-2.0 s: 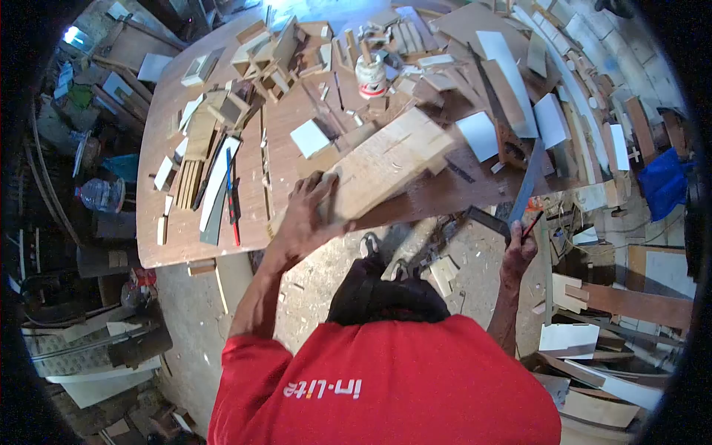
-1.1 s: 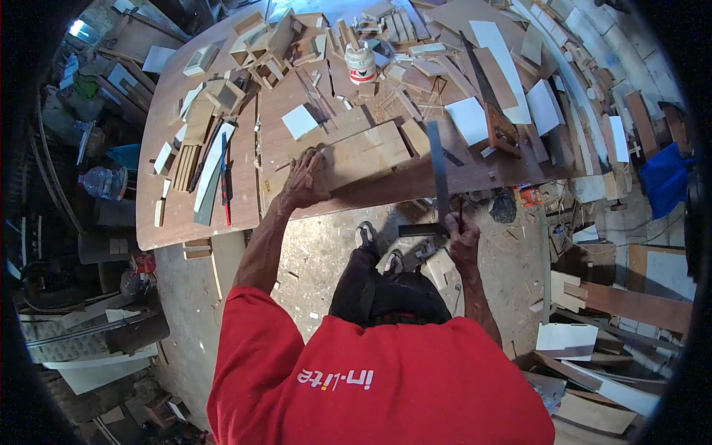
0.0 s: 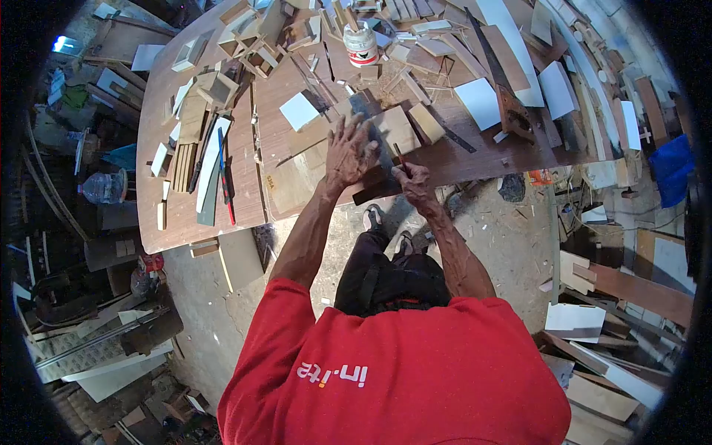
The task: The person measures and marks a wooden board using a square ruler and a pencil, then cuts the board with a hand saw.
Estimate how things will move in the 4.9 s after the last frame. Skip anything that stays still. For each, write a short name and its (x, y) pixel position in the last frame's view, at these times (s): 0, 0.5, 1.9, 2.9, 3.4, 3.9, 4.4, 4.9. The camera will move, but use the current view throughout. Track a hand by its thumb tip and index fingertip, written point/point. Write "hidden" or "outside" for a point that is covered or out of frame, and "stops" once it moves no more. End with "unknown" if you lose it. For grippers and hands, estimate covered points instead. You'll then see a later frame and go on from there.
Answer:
metal try square with dark handle: (379, 147) (373, 139) (370, 125) stops
red pencil: (400, 159) (409, 166) (409, 152) (408, 153) (407, 155) (407, 156) (440, 148) (401, 123)
right hand: (393, 168)/(397, 177) (396, 172)/(395, 186) (391, 158)/(391, 170) (393, 160)/(391, 172) (393, 162)/(390, 172) (394, 161)/(391, 171) (424, 136)/(416, 145) (402, 148)/(407, 145)

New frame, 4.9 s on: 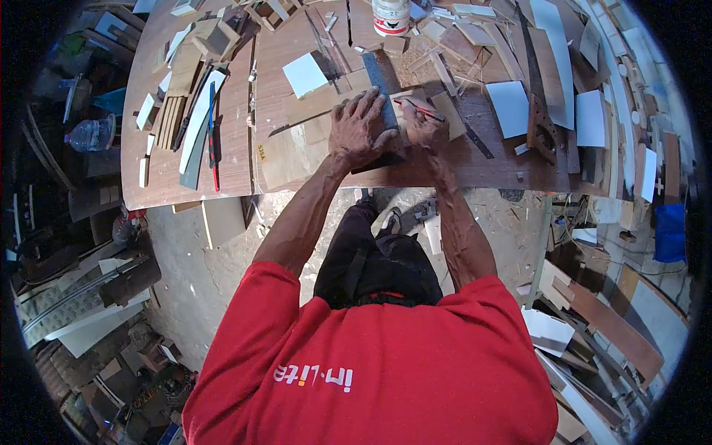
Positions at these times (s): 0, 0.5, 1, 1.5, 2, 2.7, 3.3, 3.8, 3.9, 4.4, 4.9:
wooden board with one white face: (340, 137) (340, 137) (340, 137) (340, 137) (340, 137) (340, 137) (340, 137) (344, 132) (342, 126) (342, 115) (349, 122)
metal try square with dark handle: (386, 108) (386, 109) (387, 110) (387, 110) (386, 106) (386, 109) (391, 113) (503, 171) (503, 174) (497, 180) (492, 186)
red pencil: (419, 109) (420, 106) (437, 160) (434, 149) (411, 74) (424, 121) (420, 148) (507, 214) (504, 220) (498, 225) (494, 230)
left hand: (393, 133)/(381, 96) (393, 133)/(382, 96) (395, 133)/(383, 95) (395, 133)/(381, 96) (393, 133)/(380, 97) (394, 134)/(381, 96) (392, 134)/(370, 91) (354, 162)/(352, 104) (350, 154)/(351, 101) (348, 152)/(344, 89) (353, 163)/(353, 103)
right hand: (415, 138)/(421, 134) (410, 120)/(415, 111) (428, 152)/(426, 149) (421, 145)/(419, 146) (398, 77)/(399, 82) (428, 150)/(428, 146) (405, 155)/(402, 167) (495, 207)/(485, 215) (490, 213)/(480, 222) (484, 221)/(473, 229) (482, 226)/(470, 232)

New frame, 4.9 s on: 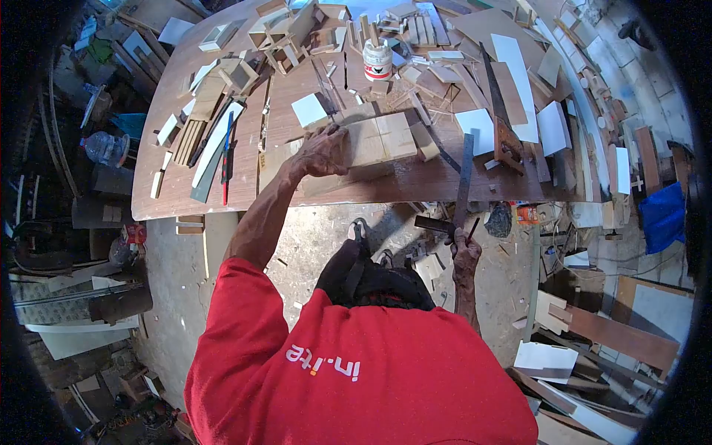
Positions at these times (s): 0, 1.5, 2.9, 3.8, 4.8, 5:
wooden board with one white face: (343, 147) (342, 158) (338, 137) (335, 144) (331, 114) (326, 111)
metal try square with dark handle: (464, 192) (438, 181) (411, 145) (418, 147) (436, 146) (435, 144)
red pencil: (472, 231) (455, 222) (436, 190) (440, 196) (448, 187) (448, 181)
left hand: (345, 176)/(346, 128) (380, 172)/(364, 130) (352, 136)/(354, 130) (364, 128)/(349, 107) (346, 114)/(347, 99) (335, 108)/(345, 96)
right hand: (459, 228)/(450, 236) (441, 220)/(436, 232) (424, 190)/(415, 199) (425, 195)/(417, 208) (436, 184)/(428, 198) (432, 182)/(426, 188)

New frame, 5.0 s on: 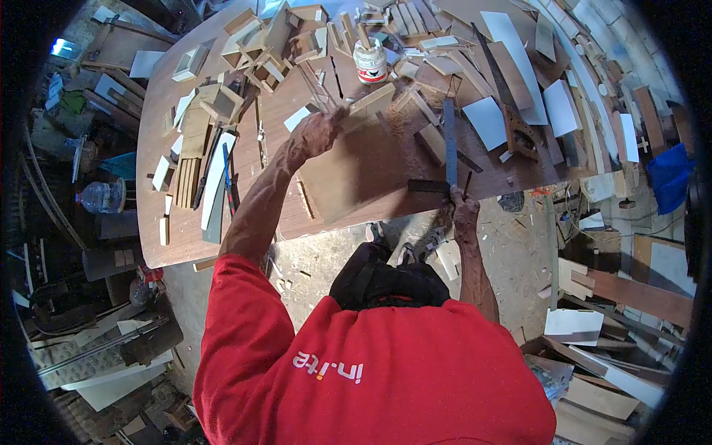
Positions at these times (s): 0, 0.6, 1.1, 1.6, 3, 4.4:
wooden board with one white face: (328, 130) (325, 147) (324, 150) (323, 151) (326, 148) (328, 144)
metal try square with dark handle: (451, 150) (436, 142) (435, 145) (435, 145) (444, 139) (348, 98)
red pencil: (467, 184) (472, 157) (403, 92) (399, 94) (469, 177) (386, 152)
left hand: (339, 129)/(346, 113) (333, 152)/(354, 114) (352, 143)/(342, 130) (355, 140)/(340, 137) (360, 134)/(343, 136) (350, 124)/(328, 101)
right hand: (451, 187)/(446, 194) (464, 152)/(456, 165) (388, 89)/(385, 97) (385, 102)/(382, 108) (451, 169)/(459, 174) (369, 137)/(363, 148)

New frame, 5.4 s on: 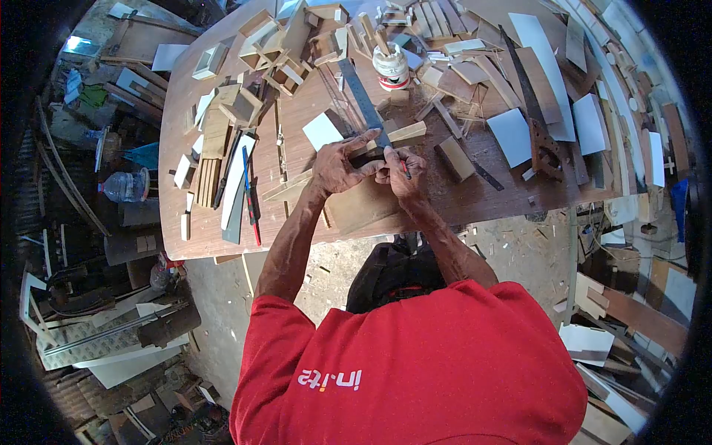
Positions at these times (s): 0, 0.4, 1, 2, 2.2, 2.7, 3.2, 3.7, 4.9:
metal try square with dark handle: (368, 111) (370, 111) (370, 109) (370, 111) (369, 112) (370, 112) (369, 112) (368, 112) (439, 142)
red pencil: (405, 168) (406, 168) (405, 164) (446, 171) (438, 161) (422, 153) (427, 155) (421, 152) (491, 203)
left hand: (381, 168)/(378, 132) (383, 168)/(379, 133) (381, 165)/(377, 133) (385, 170)/(381, 133) (385, 172)/(382, 133) (385, 170)/(383, 135) (386, 172)/(382, 134) (385, 170)/(382, 134) (366, 145)/(362, 134)
right hand: (387, 145)/(385, 161) (388, 147)/(384, 160) (386, 145)/(386, 162) (426, 151)/(415, 164) (428, 142)/(423, 148) (405, 148)/(405, 145) (410, 148)/(410, 148) (407, 143)/(404, 140) (467, 193)/(464, 205)

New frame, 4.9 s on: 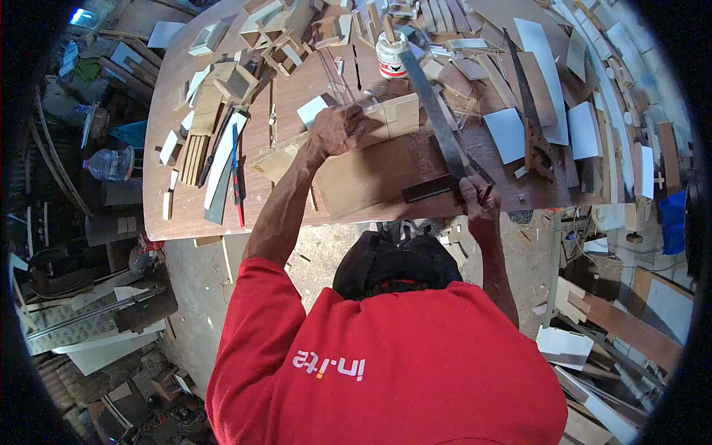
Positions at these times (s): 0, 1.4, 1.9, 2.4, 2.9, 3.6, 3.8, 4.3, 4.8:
wooden board with one white face: (337, 137) (352, 175) stops
metal try square with dark handle: (439, 128) (427, 166) (393, 164) (390, 156) (395, 159) (397, 160) (397, 160) (395, 158) (391, 154)
red pencil: (487, 192) (466, 219) (428, 199) (425, 199) (420, 200) (422, 199) (422, 199) (426, 201) (442, 179)
left hand: (363, 127)/(360, 116) (386, 196)/(380, 160) (389, 182)/(383, 149) (393, 205)/(386, 152) (394, 206)/(393, 151) stops
right hand: (464, 181)/(460, 193) (451, 213)/(446, 224) (410, 198)/(409, 213) (407, 192)/(403, 209) (406, 193)/(399, 211) (409, 194)/(399, 208) (410, 192)/(401, 209) (418, 192)/(405, 208) (439, 169)/(429, 170)

